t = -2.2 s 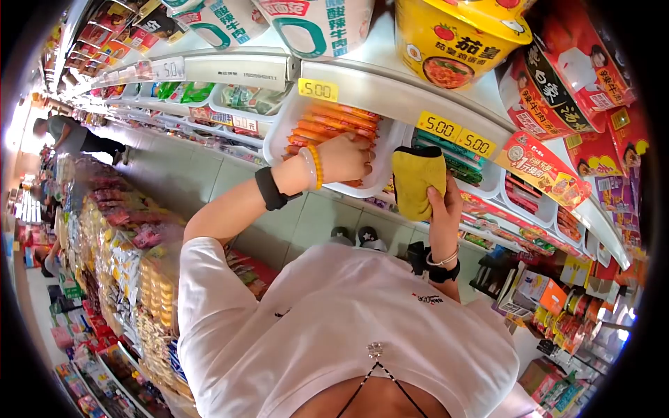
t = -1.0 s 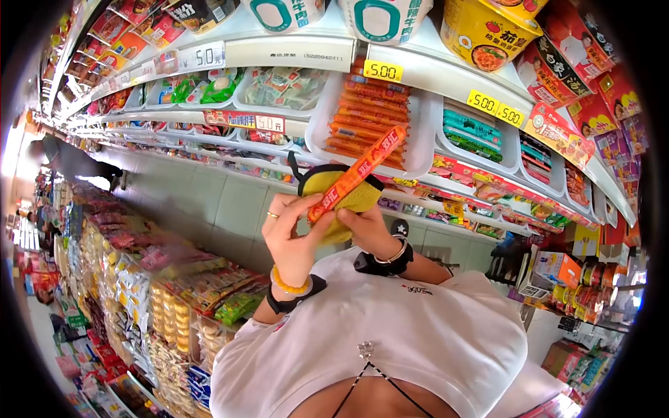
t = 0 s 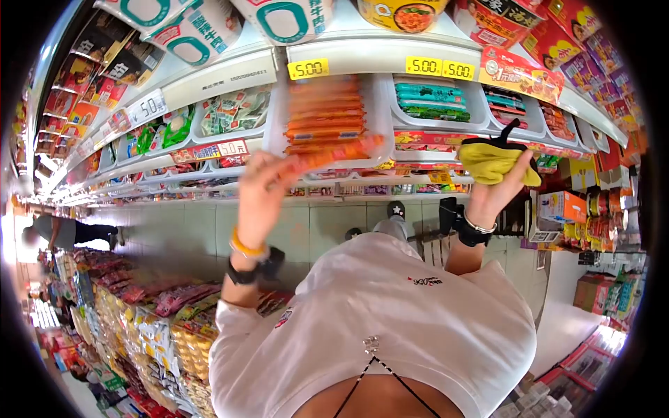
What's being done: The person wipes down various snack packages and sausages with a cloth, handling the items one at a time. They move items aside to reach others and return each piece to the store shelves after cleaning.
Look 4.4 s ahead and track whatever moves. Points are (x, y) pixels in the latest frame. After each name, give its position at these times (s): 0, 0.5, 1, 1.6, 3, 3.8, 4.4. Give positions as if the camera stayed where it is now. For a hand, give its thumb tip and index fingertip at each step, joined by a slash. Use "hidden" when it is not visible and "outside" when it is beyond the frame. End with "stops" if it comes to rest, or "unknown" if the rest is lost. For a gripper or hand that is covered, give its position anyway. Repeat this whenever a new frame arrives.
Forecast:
yellow cloth with black trim: (495, 161) (494, 200) (486, 198) (481, 196) (474, 196) (466, 191) (459, 181)
orange sausage stick: (329, 156) (328, 128) (328, 133) (330, 138) stops
left hand: (294, 177)/(295, 158) (300, 138)/(303, 126) (292, 140)/(296, 137) (315, 156)/(321, 145) (321, 157)/(322, 136) (311, 176)/(313, 148) (300, 163)/(308, 143)
right hand: (530, 156)/(514, 145) (520, 191)/(513, 184) (513, 184)/(505, 182) (506, 181)/(499, 177) (492, 183)/(490, 175) (484, 175)/(483, 170) (474, 165)/(473, 160)

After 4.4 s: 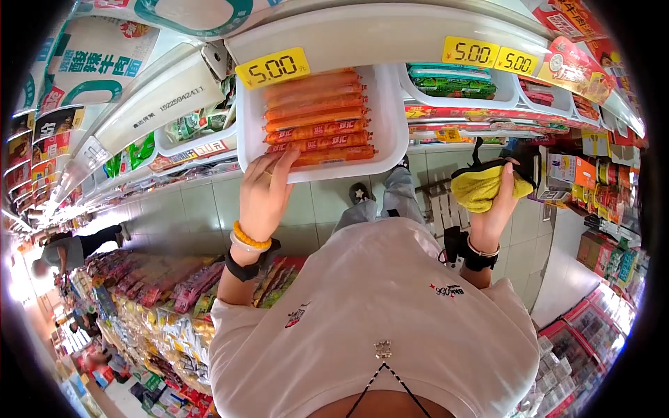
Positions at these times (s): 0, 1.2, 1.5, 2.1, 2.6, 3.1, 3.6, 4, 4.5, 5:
yellow cloth with black trim: (487, 185) (488, 189) (489, 189) (489, 195) (478, 192) (488, 209) (485, 196) (433, 235) (438, 204) (487, 196)
orange sausage stick: hidden hidden hidden hidden hidden (344, 102) (403, 175) (378, 208) (360, 231) (325, 102)
left hand: (289, 175)/(295, 152) (320, 176)/(314, 134) (317, 177)/(315, 130) (319, 174)/(314, 122) (319, 140)/(337, 118) (354, 116)/(368, 115) (294, 157)/(300, 123) (290, 237)/(289, 233) (272, 224)/(273, 211) (281, 113)/(273, 116)
right hand: (507, 169)/(505, 159) (509, 169)/(508, 160) (510, 171)/(509, 160) (510, 177)/(508, 167) (495, 172)/(493, 162) (505, 191)/(504, 180) (513, 193)/(503, 169) (323, 301)/(304, 294) (429, 206)/(433, 179) (470, 181)/(482, 151)

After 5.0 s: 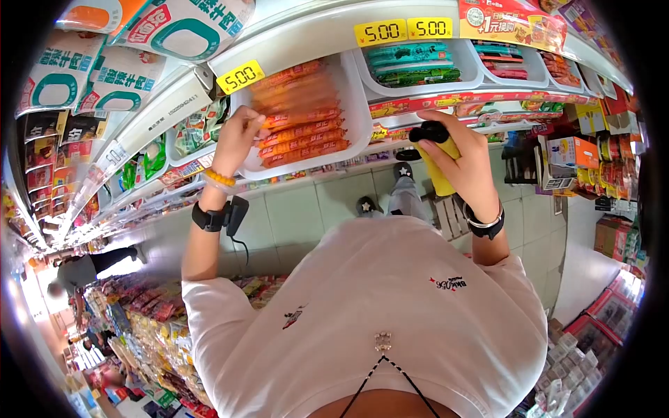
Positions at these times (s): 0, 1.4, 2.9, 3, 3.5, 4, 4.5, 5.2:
yellow cloth with black trim: (439, 155) (461, 180) (451, 179) (451, 179) (461, 183) (204, 229) (434, 165) (459, 167)
orange sausage stick: (296, 104) (302, 116) (305, 122) stops
orange sausage stick: hidden hidden hidden hidden (307, 97) (178, 219) (241, 142) (295, 100)
left hand: (264, 119)/(259, 123) (272, 126)/(275, 124) (281, 110)/(310, 92) (302, 108)/(329, 98) (287, 115)/(300, 96) (195, 214)/(168, 199) (188, 160)/(184, 152) (264, 126)/(263, 115)
right hand: (419, 144)/(422, 113) (450, 168)/(455, 144) (438, 167)/(444, 144) (436, 167)/(443, 144) (452, 170)/(459, 147) (235, 245)/(178, 186) (423, 171)/(423, 125) (449, 168)/(460, 136)

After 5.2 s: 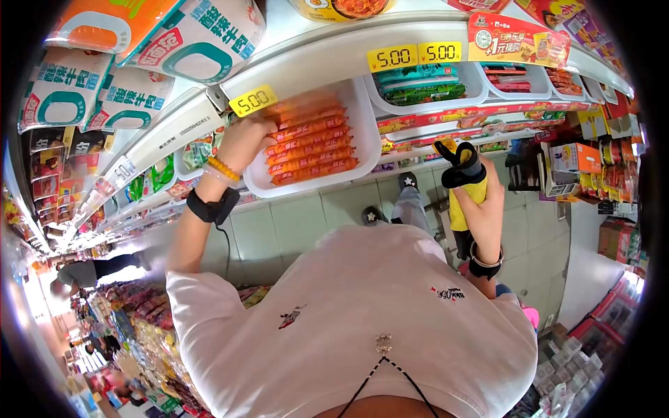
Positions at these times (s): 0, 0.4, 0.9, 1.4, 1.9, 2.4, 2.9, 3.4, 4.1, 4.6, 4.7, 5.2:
yellow cloth with black trim: (465, 186) (467, 188) (472, 190) (482, 193) (489, 199) (449, 319) (470, 321) (468, 179) (431, 166) (434, 178) (431, 181) (436, 181)
orange sausage stick: (303, 117) (307, 124) (318, 127) stops
left hand: (273, 144)/(273, 133) (280, 139)/(284, 124) (315, 110)/(338, 102) (278, 149)/(298, 120) (276, 155)/(294, 120) (288, 147)/(313, 115) (291, 153)/(320, 116) (286, 145)/(305, 102) (274, 145)/(294, 112) (276, 143)/(300, 113) (274, 144)/(300, 113) (276, 151)/(305, 118)
right hand: (455, 188)/(466, 156) (457, 189)/(468, 158) (462, 190)/(474, 160) (473, 192)/(485, 166) (481, 200)/(494, 171) (441, 285)/(455, 251) (460, 304)/(482, 266) (455, 198)/(456, 140) (428, 179)/(421, 127) (428, 191)/(426, 139) (428, 194)/(424, 142) (432, 196)/(431, 144)

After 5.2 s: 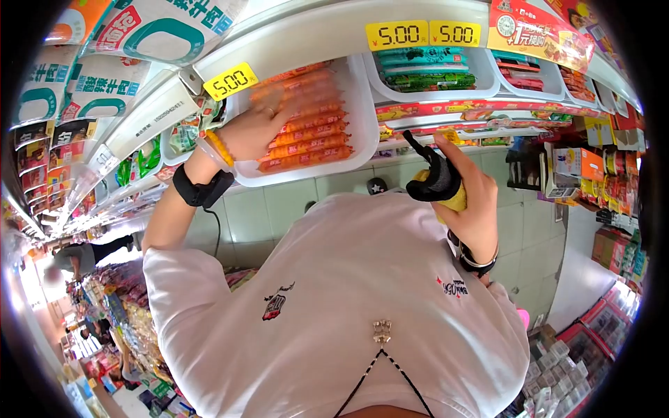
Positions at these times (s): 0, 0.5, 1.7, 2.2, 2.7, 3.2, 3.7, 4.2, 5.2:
yellow cloth with black trim: (440, 182) (435, 178) (444, 181) (444, 180) (442, 179) (459, 172) (518, 147) (518, 193) (543, 143)
white plastic tray of orange sausages: (302, 120) (302, 120) (302, 120) (302, 120) (302, 120) (302, 120) (302, 120) (299, 120) (300, 93)
left hand: (264, 137)/(296, 101) (258, 124)/(281, 95) (237, 106)/(266, 78) (240, 97)/(267, 66) (251, 100)/(277, 70) (245, 99)/(264, 68) (383, 237)/(411, 219) (350, 148)/(343, 155) (341, 91)/(335, 95)
right hand: (434, 197)/(437, 139) (430, 192)/(434, 137) (438, 199)/(448, 143) (445, 199)/(449, 147) (436, 195)/(445, 139) (453, 188)/(468, 134) (509, 145)/(537, 116) (511, 191)/(535, 171) (535, 147)/(550, 118)

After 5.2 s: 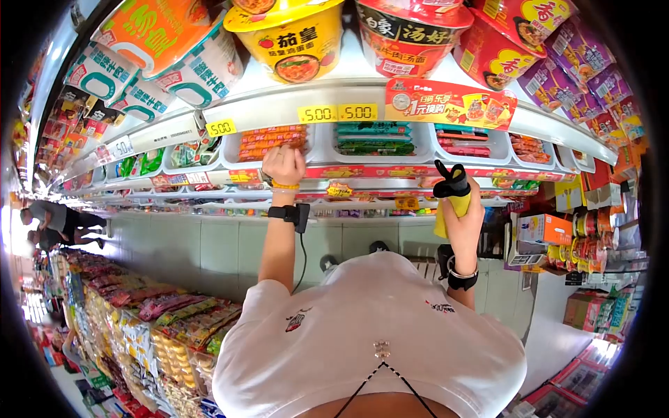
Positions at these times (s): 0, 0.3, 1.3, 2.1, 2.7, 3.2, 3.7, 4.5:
yellow cloth with black trim: (452, 195) (449, 198) (444, 212) (466, 202) (492, 194) (479, 172) (463, 172) (478, 167)
green sausage stick: (374, 152) (374, 152) (374, 152) (374, 152) (388, 152) (439, 171) (431, 208) (442, 194)
left hand: (296, 148)/(292, 150) (295, 147)/(292, 154) (298, 144)/(294, 150) (324, 156)/(322, 144) (384, 148)/(387, 139) (444, 171)/(449, 172) (446, 208)/(446, 217) (434, 216)/(441, 225)
right hand: (445, 199)/(460, 173) (445, 202)/(459, 175) (438, 217)/(451, 188) (459, 207)/(472, 182) (488, 200)/(497, 178) (482, 177)/(469, 165) (473, 153)/(452, 155) (490, 143)/(462, 137)

